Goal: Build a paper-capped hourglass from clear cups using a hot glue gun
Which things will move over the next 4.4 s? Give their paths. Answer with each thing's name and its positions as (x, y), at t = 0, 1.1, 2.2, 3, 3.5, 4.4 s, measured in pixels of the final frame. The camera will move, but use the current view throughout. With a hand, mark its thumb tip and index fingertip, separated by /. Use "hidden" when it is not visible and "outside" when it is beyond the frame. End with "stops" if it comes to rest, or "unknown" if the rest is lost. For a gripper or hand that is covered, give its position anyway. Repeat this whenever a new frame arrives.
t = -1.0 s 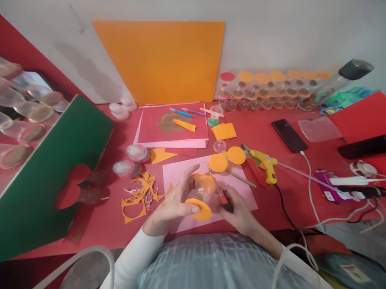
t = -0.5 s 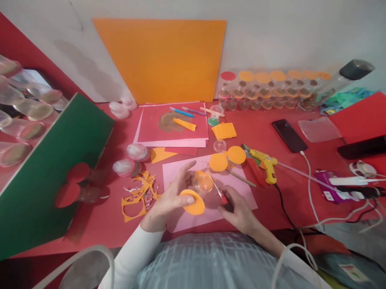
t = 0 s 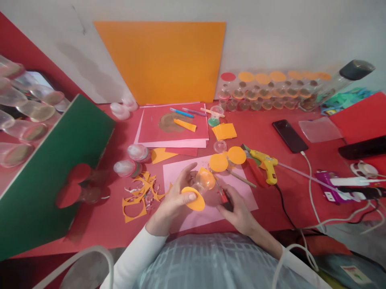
left hand: (193, 195)/(196, 164) (194, 202)/(197, 164) (196, 203)/(197, 165) (193, 203)/(198, 166) (196, 207)/(200, 168) (199, 210)/(202, 168)

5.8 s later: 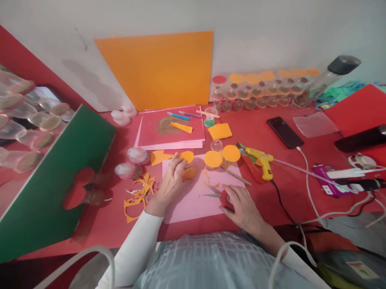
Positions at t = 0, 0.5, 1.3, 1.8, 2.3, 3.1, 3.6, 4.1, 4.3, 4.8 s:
clear cup hourglass with orange paper caps: (188, 164) (189, 175) stops
left hand: (190, 175)/(186, 163) (197, 189)/(184, 169) (171, 178)/(163, 171) (173, 179)/(168, 171) (171, 185)/(165, 178) (177, 194)/(181, 199) (178, 198)/(182, 197) (262, 233)/(243, 217) (255, 232)/(239, 222) (259, 236)/(240, 228)
right hand: (222, 202)/(220, 185) (223, 199)/(221, 184) (251, 196)/(241, 198) (249, 201)/(239, 199) (249, 205)/(243, 198) (250, 203)/(242, 196) (264, 202)/(256, 207) (246, 220)/(243, 225) (242, 223)/(242, 227) (238, 221)/(240, 232)

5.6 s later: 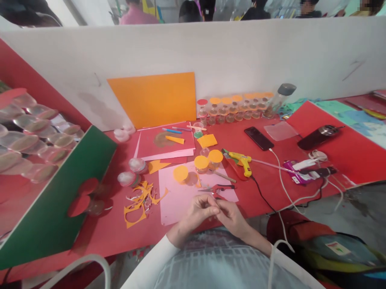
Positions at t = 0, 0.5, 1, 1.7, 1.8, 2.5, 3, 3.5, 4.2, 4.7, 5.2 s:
clear cup hourglass with orange paper caps: (182, 175) (182, 175) (181, 177) (186, 183) (186, 184) (190, 180) stops
red-handled scissors: (215, 189) (215, 191) (220, 193) (228, 188) stops
pink pen: (181, 129) (181, 129) (181, 129) (181, 129) (181, 129) (181, 129) (181, 129) (181, 129) (182, 123) (184, 112) (220, 177)
small translucent pen cap: hidden hidden hidden hidden hidden hidden hidden hidden hidden (196, 111) (200, 179)
left hand: (220, 210)/(214, 212) (182, 186)/(174, 182) (186, 180)/(174, 166) unknown
right hand: (211, 208)/(214, 218) (218, 197)/(216, 189) (223, 198)/(220, 188) (219, 204)/(214, 193) (213, 206)/(205, 198) (228, 165)/(223, 162) (218, 119)/(215, 119) (206, 129)/(204, 129) (205, 130)/(204, 131) (213, 129)/(212, 130) (217, 177)/(212, 180)

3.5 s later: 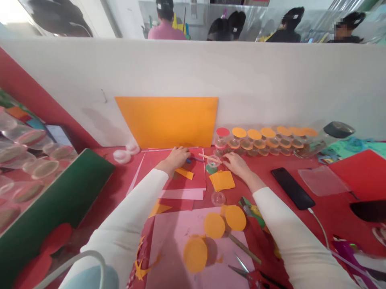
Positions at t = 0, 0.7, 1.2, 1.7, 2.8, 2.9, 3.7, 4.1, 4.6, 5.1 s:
clear cup hourglass with orange paper caps: (195, 252) (195, 252) (195, 252) (195, 252) (195, 252) (195, 252) (199, 258) (202, 257) (206, 254) (209, 252)
pink pen: (195, 158) (196, 150) (205, 156) outside outside outside (223, 280) (215, 281) (214, 278) (217, 280)
small translucent pen cap: hidden hidden (219, 152) outside (176, 283) (176, 243) (187, 228) (190, 229) (195, 227) (199, 227)
left hand: (186, 158)/(189, 161) (187, 153)/(189, 155) (186, 166)/(192, 168) outside/(208, 284) outside/(179, 288) (171, 250)/(180, 247) (187, 227)/(193, 230) (190, 226)/(193, 228) (194, 224)/(196, 226) (196, 224)/(198, 225)
right hand: (223, 162)/(221, 160) (223, 162)/(221, 162) (242, 183)/(239, 181) outside unknown

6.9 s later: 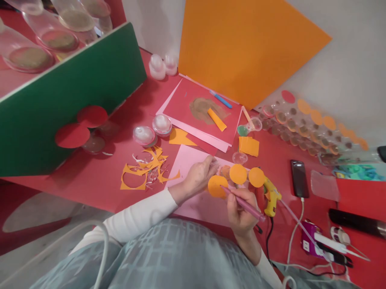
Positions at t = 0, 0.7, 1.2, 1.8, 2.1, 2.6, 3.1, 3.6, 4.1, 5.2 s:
pink pen: (244, 203) (245, 204) (247, 202) (248, 204) (249, 201) (249, 204) (247, 204) (247, 206) (250, 207) (253, 228)
right hand: (230, 193)/(229, 193) (232, 195)/(230, 196) (234, 193)/(233, 192) (233, 196)/(231, 195) (236, 193)/(234, 193) (235, 194)/(233, 196) (234, 195)/(233, 195) (233, 196)/(231, 199) (236, 197)/(234, 199) (245, 215)/(243, 207)

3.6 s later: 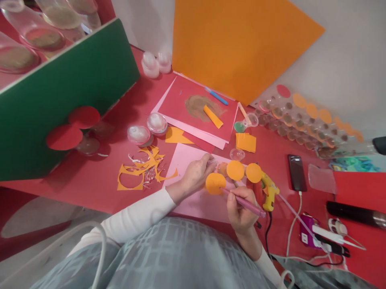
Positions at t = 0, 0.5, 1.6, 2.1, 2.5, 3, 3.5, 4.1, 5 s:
clear cup hourglass with orange paper caps: (215, 184) (215, 183) (215, 183) (213, 194) (217, 201) (210, 198) (212, 192) stops
pink pen: (244, 202) (248, 203) (251, 223) (245, 216) (242, 217) (224, 210) (243, 213) (242, 213) (230, 208)
small translucent pen cap: hidden hidden (212, 164) (216, 170) (218, 175) (203, 151) (215, 172) hidden hidden
left hand: (213, 163)/(213, 162) (213, 163)/(213, 162) (219, 165)/(212, 170) (219, 176)/(211, 175) (220, 182)/(214, 179) (210, 150)/(205, 158) (221, 175)/(212, 179) (223, 176)/(215, 181) (224, 179)/(214, 182)
right hand: (231, 193)/(228, 195) (233, 194)/(231, 195) (243, 211)/(240, 203) (232, 219)/(245, 194) (228, 214)/(244, 195) (213, 204)/(222, 186) (219, 212)/(242, 193) (232, 207)/(229, 203) (221, 201)/(220, 201)

